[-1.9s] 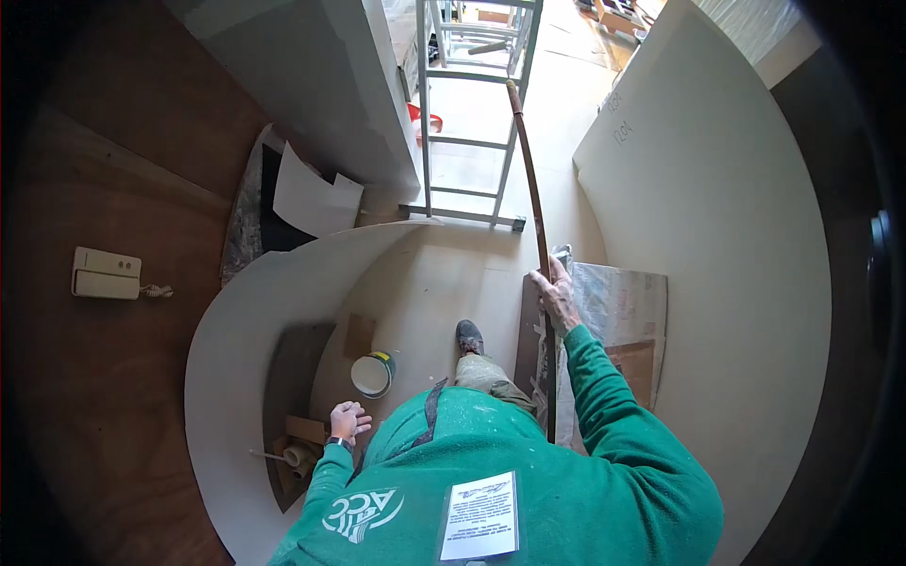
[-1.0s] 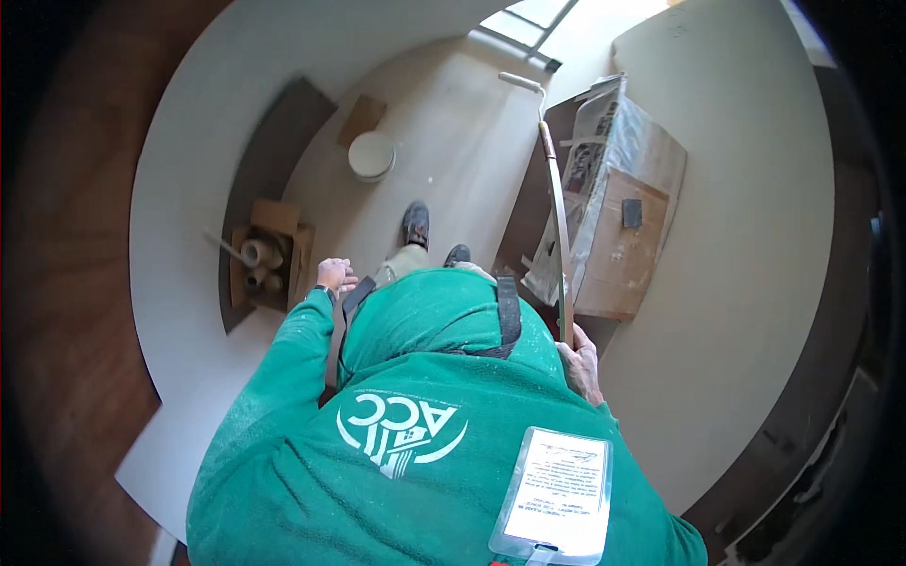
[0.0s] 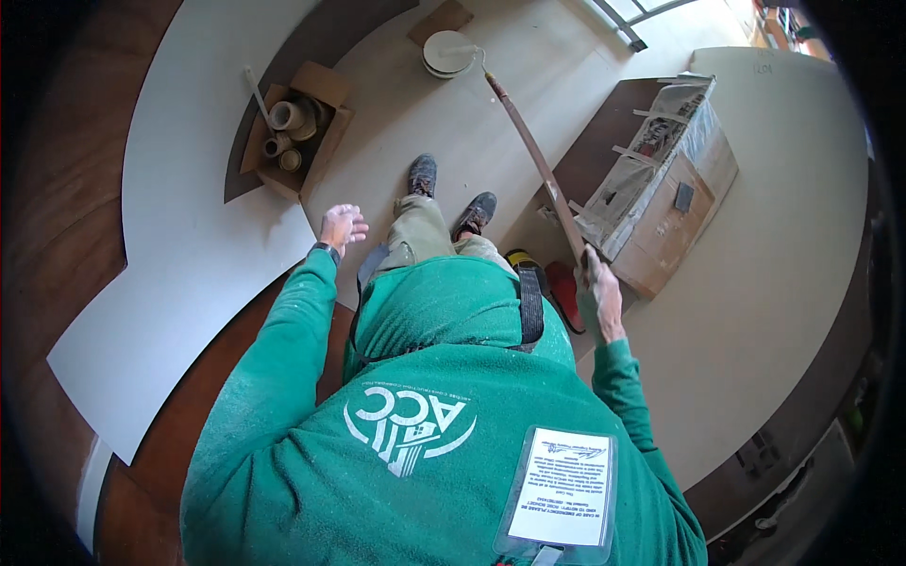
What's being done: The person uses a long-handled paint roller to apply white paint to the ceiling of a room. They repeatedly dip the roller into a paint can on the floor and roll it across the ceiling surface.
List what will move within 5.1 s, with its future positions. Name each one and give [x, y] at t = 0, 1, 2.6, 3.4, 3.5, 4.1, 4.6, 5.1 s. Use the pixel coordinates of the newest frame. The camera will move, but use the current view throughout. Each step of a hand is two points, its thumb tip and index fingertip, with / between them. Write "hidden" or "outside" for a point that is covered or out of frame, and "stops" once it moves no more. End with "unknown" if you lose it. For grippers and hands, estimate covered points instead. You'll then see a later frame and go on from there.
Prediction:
long-handled paint roller: [568, 219] [581, 141] [582, 131] [589, 110] [587, 107] [589, 109] [588, 115] [586, 102]
left hand: [356, 207]/[354, 207] [341, 222]/[341, 223] [339, 226]/[339, 229] [352, 228]/[356, 230] [357, 245]/[360, 248] [343, 183]/[343, 185] [338, 240]/[340, 246] [337, 175]/[336, 179]
right hand: [582, 273]/[589, 247] [563, 138]/[571, 139] [569, 132]/[572, 129] [581, 115]/[570, 99] [582, 112]/[570, 97] [580, 107]/[586, 109] [569, 99]/[577, 114] [566, 86]/[582, 108]

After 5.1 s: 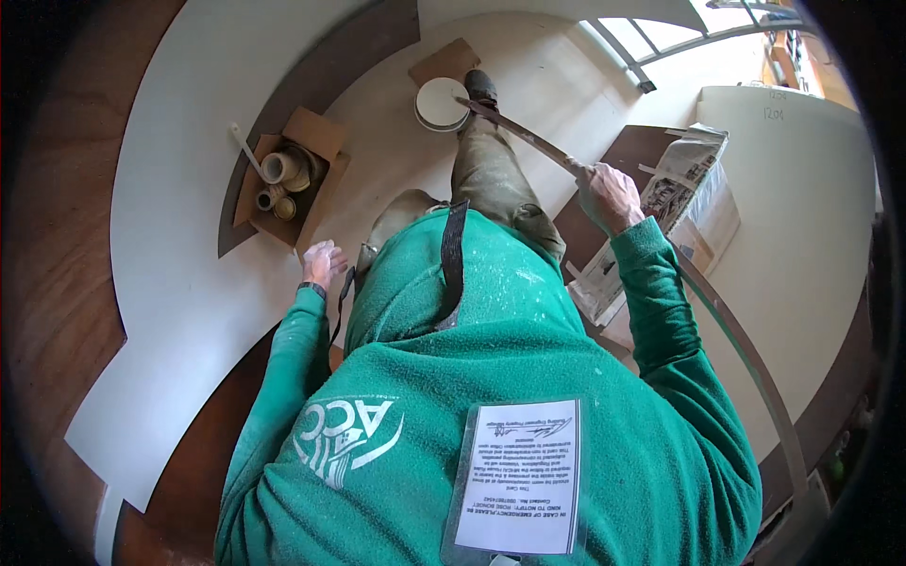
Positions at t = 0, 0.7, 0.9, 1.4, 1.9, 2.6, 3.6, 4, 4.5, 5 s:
long-handled paint roller: [595, 181] [586, 201] [591, 202] [592, 176] [596, 181] [602, 179] [587, 247] [555, 255] [543, 268] [527, 265]
left hand: [329, 237]/[328, 239] [331, 317]/[335, 322] [331, 309]/[339, 313] [315, 197]/[317, 195] [351, 302]/[349, 298] [355, 321]/[357, 318] [334, 317]/[333, 314] [352, 346]/[352, 342] [353, 365]/[353, 362] [327, 321]/[327, 316]
right hand: [575, 163]/[589, 185] [574, 191]/[579, 202] [583, 201]/[580, 198] [582, 177]/[582, 175] [585, 183]/[578, 174] [591, 181]/[598, 183] [587, 256]/[578, 229] [556, 265]/[549, 241] [540, 275]/[535, 250] [520, 270]/[517, 252]

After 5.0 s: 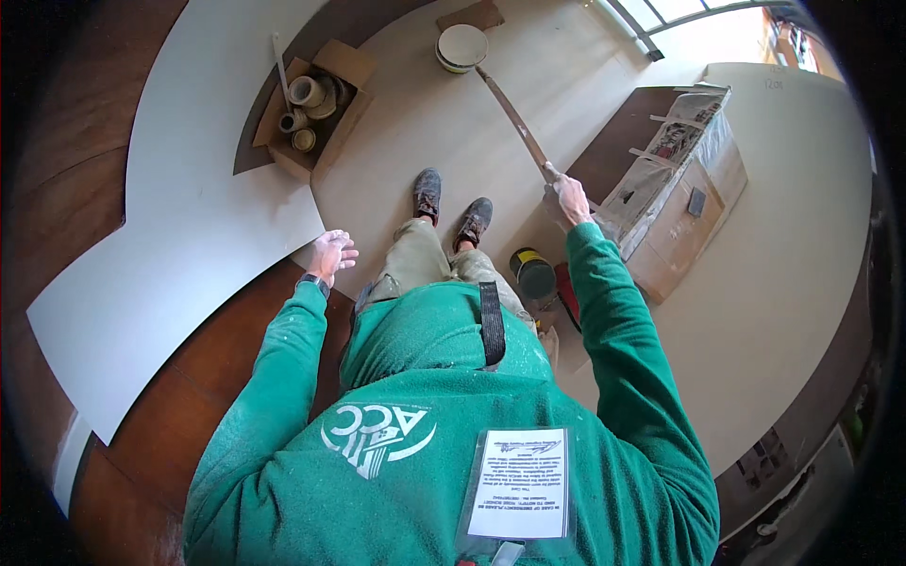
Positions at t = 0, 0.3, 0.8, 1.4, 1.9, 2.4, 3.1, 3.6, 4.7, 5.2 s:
long-handled paint roller: [555, 177] [546, 160] [549, 202] [527, 213] [521, 228] [537, 229] [535, 215] [588, 119] hidden hidden
left hand: [345, 234]/[345, 233] [345, 239]/[345, 239] [400, 206]/[401, 207] [525, 184]/[525, 188] [514, 172]/[512, 177] [533, 191]/[530, 194] [552, 226]/[543, 222] [599, 243]/[599, 223] unknown
right hand: [548, 180]/[545, 166] [540, 156]/[538, 152] [553, 218]/[556, 191] [542, 342]/[557, 309] [536, 353]/[551, 327] [545, 376]/[550, 365] [543, 366]/[539, 359] [564, 277]/[559, 266] [680, 287]/[695, 263] [734, 336]/[757, 316]

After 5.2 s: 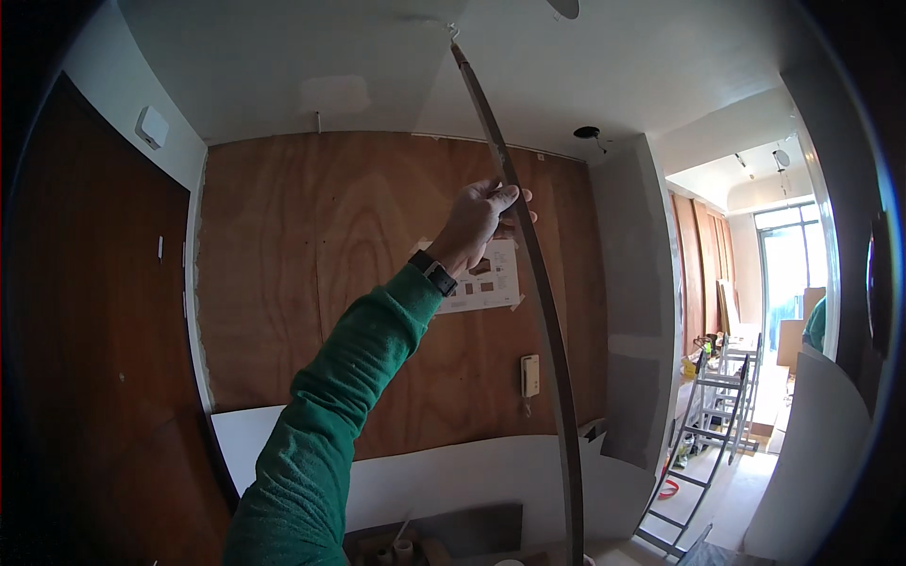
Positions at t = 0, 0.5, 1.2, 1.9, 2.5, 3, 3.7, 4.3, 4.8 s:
long-handled paint roller: [541, 276] [517, 292] [485, 307] [511, 308] [544, 277] [585, 260] [570, 269] [495, 300] [453, 314]
left hand: [511, 187]/[523, 192] [524, 304]/[529, 297] [489, 299]/[492, 299] [505, 278]/[507, 278] [558, 315]/[546, 301] [609, 344]/[585, 314] [587, 351]/[564, 317] [507, 338]/[506, 329] [456, 300]/[458, 306]
right hand: outside/[572, 552] [553, 522]/[559, 506] [517, 425]/[520, 417] [545, 448]/[547, 440] [573, 518]/[577, 510] [587, 542]/[591, 538] [576, 556]/[578, 549] [530, 523]/[535, 517] [477, 454]/[483, 452]

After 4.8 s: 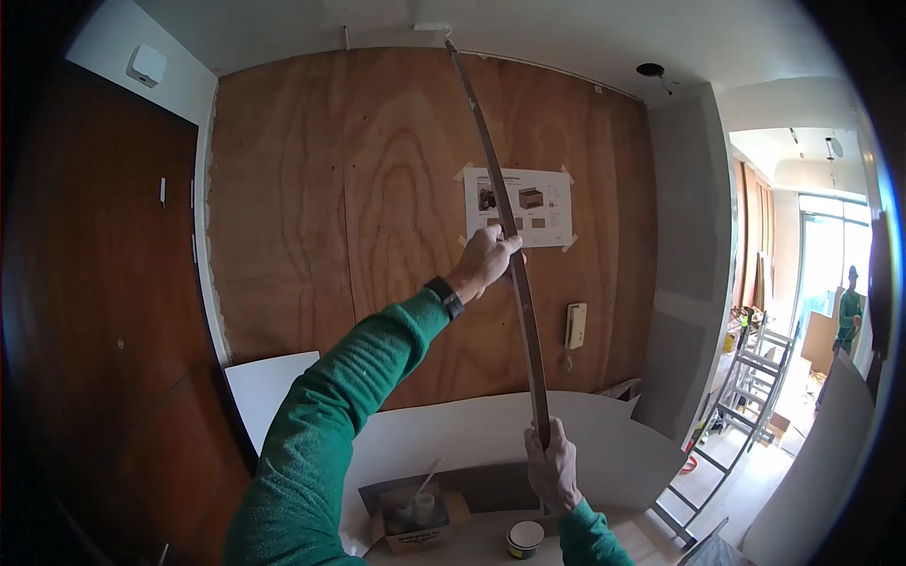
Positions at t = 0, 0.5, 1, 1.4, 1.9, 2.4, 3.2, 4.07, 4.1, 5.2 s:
long-handled paint roller: [515, 255] [493, 256] [521, 254] [555, 235] [606, 208] [636, 204] [547, 256] [499, 254] [498, 254] [610, 230]
left hand: [518, 237]/[519, 244] [494, 222]/[497, 228] [523, 215]/[526, 222] [572, 265]/[566, 260] [645, 321]/[620, 291] [676, 353]/[643, 292] [562, 286]/[558, 286] [497, 215]/[498, 222] [495, 215]/[495, 221] [636, 277]/[616, 263]
right hand: [532, 432]/[538, 429] [506, 395]/[514, 392] [529, 476]/[535, 470] [538, 528]/[545, 526] [548, 554]/[554, 554] [555, 564]/[560, 563] [545, 515]/[554, 513] [515, 391]/[522, 389] [514, 391]/[522, 390] [589, 532]/[588, 528]

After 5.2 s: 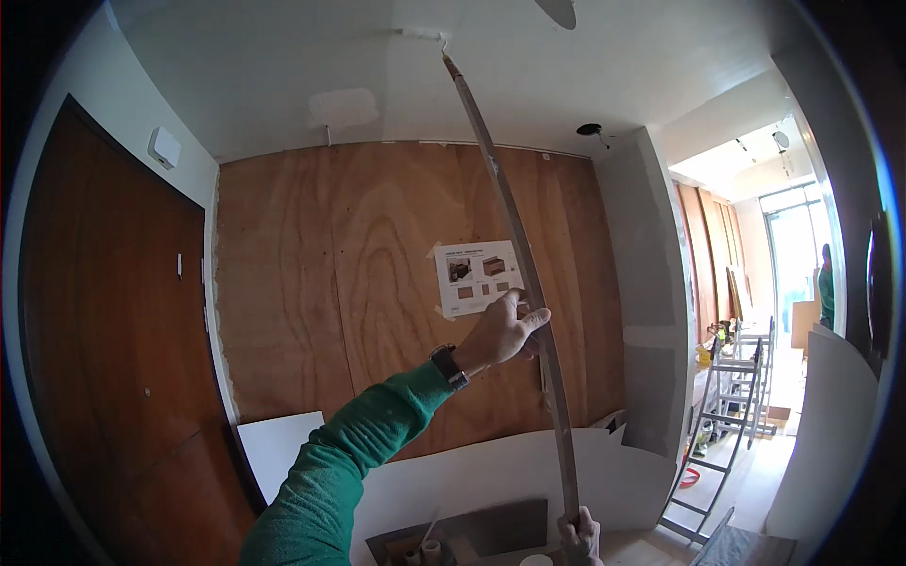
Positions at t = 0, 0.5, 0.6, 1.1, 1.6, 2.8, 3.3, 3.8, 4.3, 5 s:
long-handled paint roller: [531, 283] [583, 252] [590, 253] [591, 262] [536, 293] [532, 295] [566, 275] [613, 249] [619, 248] [544, 301]
left hand: [547, 311]/[538, 305] [605, 329]/[584, 313] [615, 330]/[589, 311] [608, 316]/[587, 304] [549, 319]/[546, 325] [531, 283]/[531, 285] [582, 300]/[570, 293] [643, 318]/[616, 299] [645, 317]/[620, 300] [560, 330]/[556, 330]
right hand: [567, 520]/[566, 518] [590, 537]/[589, 536] [594, 538]/[593, 536] [605, 527]/[608, 528] [579, 483]/[587, 486] [577, 445]/[582, 447] [608, 493]/[610, 492] [632, 515]/[631, 516] [636, 512]/[637, 511] [584, 453]/[591, 454]

